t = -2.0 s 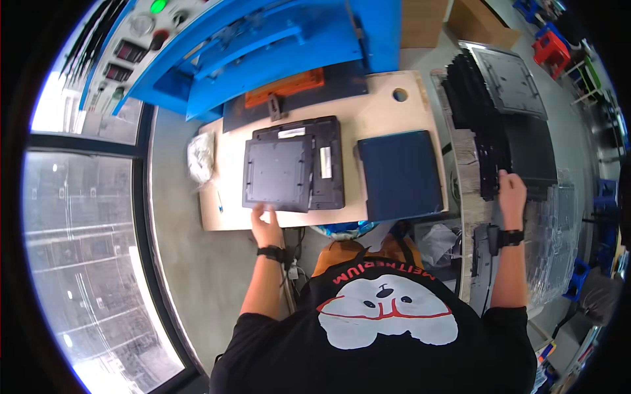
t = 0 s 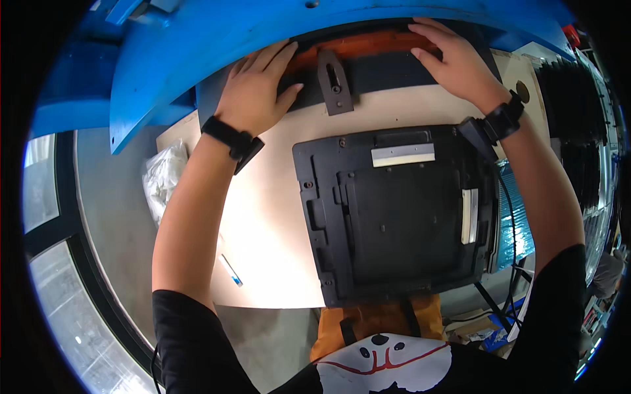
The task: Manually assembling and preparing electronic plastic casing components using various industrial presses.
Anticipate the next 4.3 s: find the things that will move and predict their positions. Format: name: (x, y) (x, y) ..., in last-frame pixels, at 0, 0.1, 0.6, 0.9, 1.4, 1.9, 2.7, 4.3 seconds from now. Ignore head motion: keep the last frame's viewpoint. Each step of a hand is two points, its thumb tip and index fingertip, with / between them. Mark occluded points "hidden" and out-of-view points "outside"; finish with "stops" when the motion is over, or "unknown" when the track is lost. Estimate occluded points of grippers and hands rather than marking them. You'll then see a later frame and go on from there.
black plastic casing panel: hidden hidden hidden hidden hidden outside (283, 30) outside
left hand: (288, 79)/(289, 42) (274, 87)/(276, 48) (266, 84)/(273, 48) (269, 85)/(273, 50) (256, 86)/(258, 62) (252, 85)/(256, 44) (346, 352)/(343, 351) unknown
right hand: (412, 44)/(408, 21) (409, 58)/(398, 26) (411, 62)/(397, 26) (406, 66)/(398, 26) (403, 68)/(396, 34) (452, 58)/(447, 41) (245, 5)/outside outside

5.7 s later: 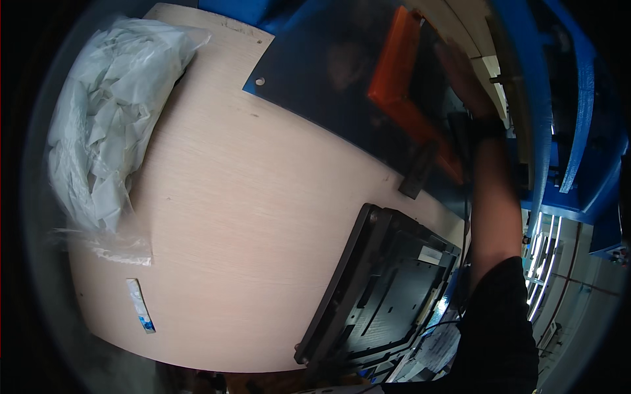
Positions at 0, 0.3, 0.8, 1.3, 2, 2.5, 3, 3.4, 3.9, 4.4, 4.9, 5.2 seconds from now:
black plastic casing panel: (434, 79) (437, 82) (438, 80) (449, 77) (451, 76) (447, 79) (440, 80) (414, 86) hidden hidden hidden hidden
left hand: (211, 360)/(210, 352) (207, 359)/(206, 350) (212, 357)/(210, 347) (257, 352)/(254, 343) (239, 354)/(235, 344) (228, 357)/(224, 347) (212, 354)/(208, 345) (215, 360)/(212, 354) (231, 356)/(226, 348) unknown
right hand: (438, 54)/(439, 41) (436, 44)/(444, 29) (438, 72)/(440, 52) (456, 69)/(452, 55) (467, 101)/(472, 84) (460, 118)/(469, 96) (449, 122)/(465, 101) (404, 148)/(422, 97) (458, 328)/(495, 285) (600, 250)/(612, 261) (499, 326)/(512, 315) (366, 369)/(364, 365)

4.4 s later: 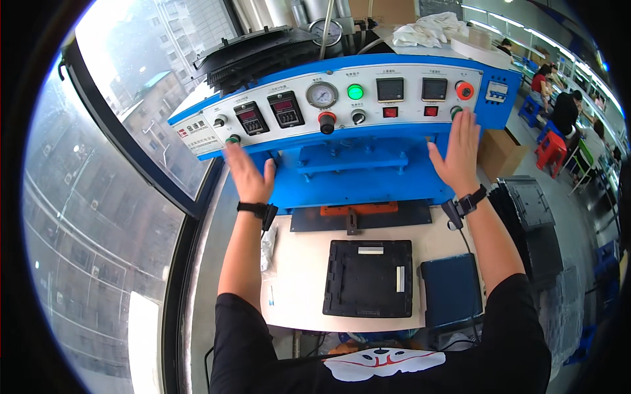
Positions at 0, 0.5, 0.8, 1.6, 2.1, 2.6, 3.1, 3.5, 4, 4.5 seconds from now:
small ribbed black sheet: hidden hidden (529, 310) (529, 310) (529, 310) (536, 307) (563, 335) hidden hidden outside
small blue protective film: hidden hidden hidden hidden hidden hidden hidden (526, 388) outside outside
left hand: (267, 160)/(230, 146) (307, 271)/(308, 268) (366, 333)/(367, 330) (419, 369)/(418, 366) (490, 309)/(484, 306) (507, 298)/(498, 298) (522, 344)/(521, 339) (503, 380)/(512, 380) outside outside
right hand: (434, 142)/(465, 112) (437, 261)/(441, 247) (423, 364)/(425, 362) outside outside outside (513, 384)/(510, 379) outside/(522, 390) outside outside

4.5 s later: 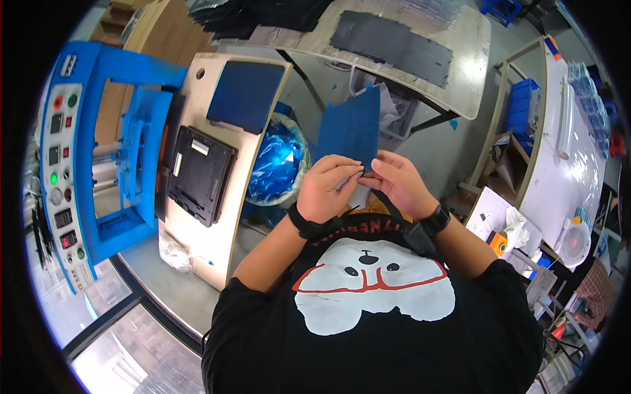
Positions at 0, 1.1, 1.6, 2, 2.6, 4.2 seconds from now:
small ribbed black sheet: (350, 131) (208, 197) (200, 205) (238, 206) (298, 193) (402, 184)
small blue protective film: (350, 131) (248, 179) (238, 183) (276, 186) (314, 187) (347, 170)
left hand: (355, 176)/(359, 170) (271, 204)/(270, 198) (250, 204)/(247, 192) (292, 200)/(290, 198) (319, 200)/(316, 200) (341, 150)/(331, 160)
right hand: (376, 155)/(360, 156) (285, 204)/(285, 207) (288, 213)/(287, 215) (302, 212)/(296, 193) (348, 202)/(345, 204) (394, 189)/(394, 192)

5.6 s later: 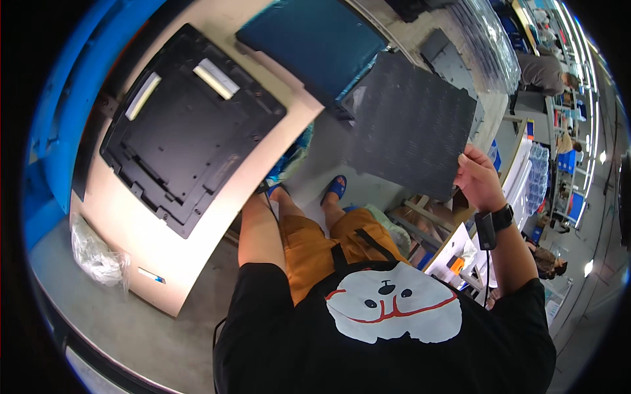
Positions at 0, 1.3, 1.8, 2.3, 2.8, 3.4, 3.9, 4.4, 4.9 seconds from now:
small ribbed black sheet: (411, 126) (179, 134) (169, 127) (167, 134) (164, 137) (174, 132) stops
large ribbed black sheet: (314, 44) (314, 44) (314, 44) (314, 44) (314, 44) (312, 39) (318, 31) (394, 76) (404, 284)
large blue protective film: (314, 44) (314, 44) (314, 44) (314, 44) (314, 44) (312, 39) (318, 31) (394, 76) (266, 288)
left hand: (247, 154)/(242, 155) (250, 261)/(250, 260) (231, 163)/(220, 147) (240, 116)/(197, 57) (232, 120)/(198, 63) (321, 101)/(290, 92) (317, 96)/(283, 90) (307, 149)/(307, 131) (407, 233)/(436, 202)
right hand: (459, 157)/(456, 152) (156, 85)/(153, 83) (382, 91)/(378, 87) (214, 91)/(230, 58) (220, 97)/(228, 66) (368, 49)/(371, 37) (368, 33)/(370, 29) (455, 29)/(428, 21) (447, 223)/(405, 197)

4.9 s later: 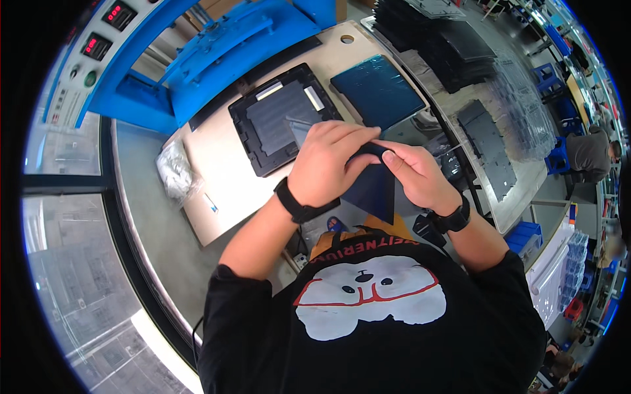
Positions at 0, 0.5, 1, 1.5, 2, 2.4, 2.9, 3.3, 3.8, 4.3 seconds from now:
large ribbed black sheet: (360, 182) (335, 205) (356, 179) (373, 165) (449, 151) (421, 97) (343, 128) (313, 164) (292, 128) (288, 129)
large blue protective film: (301, 131) (335, 205) (354, 177) (371, 163) (342, 194) hidden hidden hidden hidden hidden
left hand: (370, 161)/(376, 134) (330, 187)/(329, 172) (351, 262)/(350, 239) (359, 231)/(362, 227) (308, 217)/(308, 213) (309, 180)/(306, 178) (273, 181)/(306, 185) (257, 187)/(265, 185) (253, 153)/(253, 155) (253, 149)/(250, 152)
right hand: (387, 152)/(370, 141) (376, 130)/(362, 147) (434, 128)/(416, 130) (447, 129)/(428, 130) (500, 130)/(490, 125) (489, 84)/(478, 76) (387, 71)/(376, 70) (327, 65)/(310, 67) (315, 89)/(313, 81) (310, 91)/(311, 81)

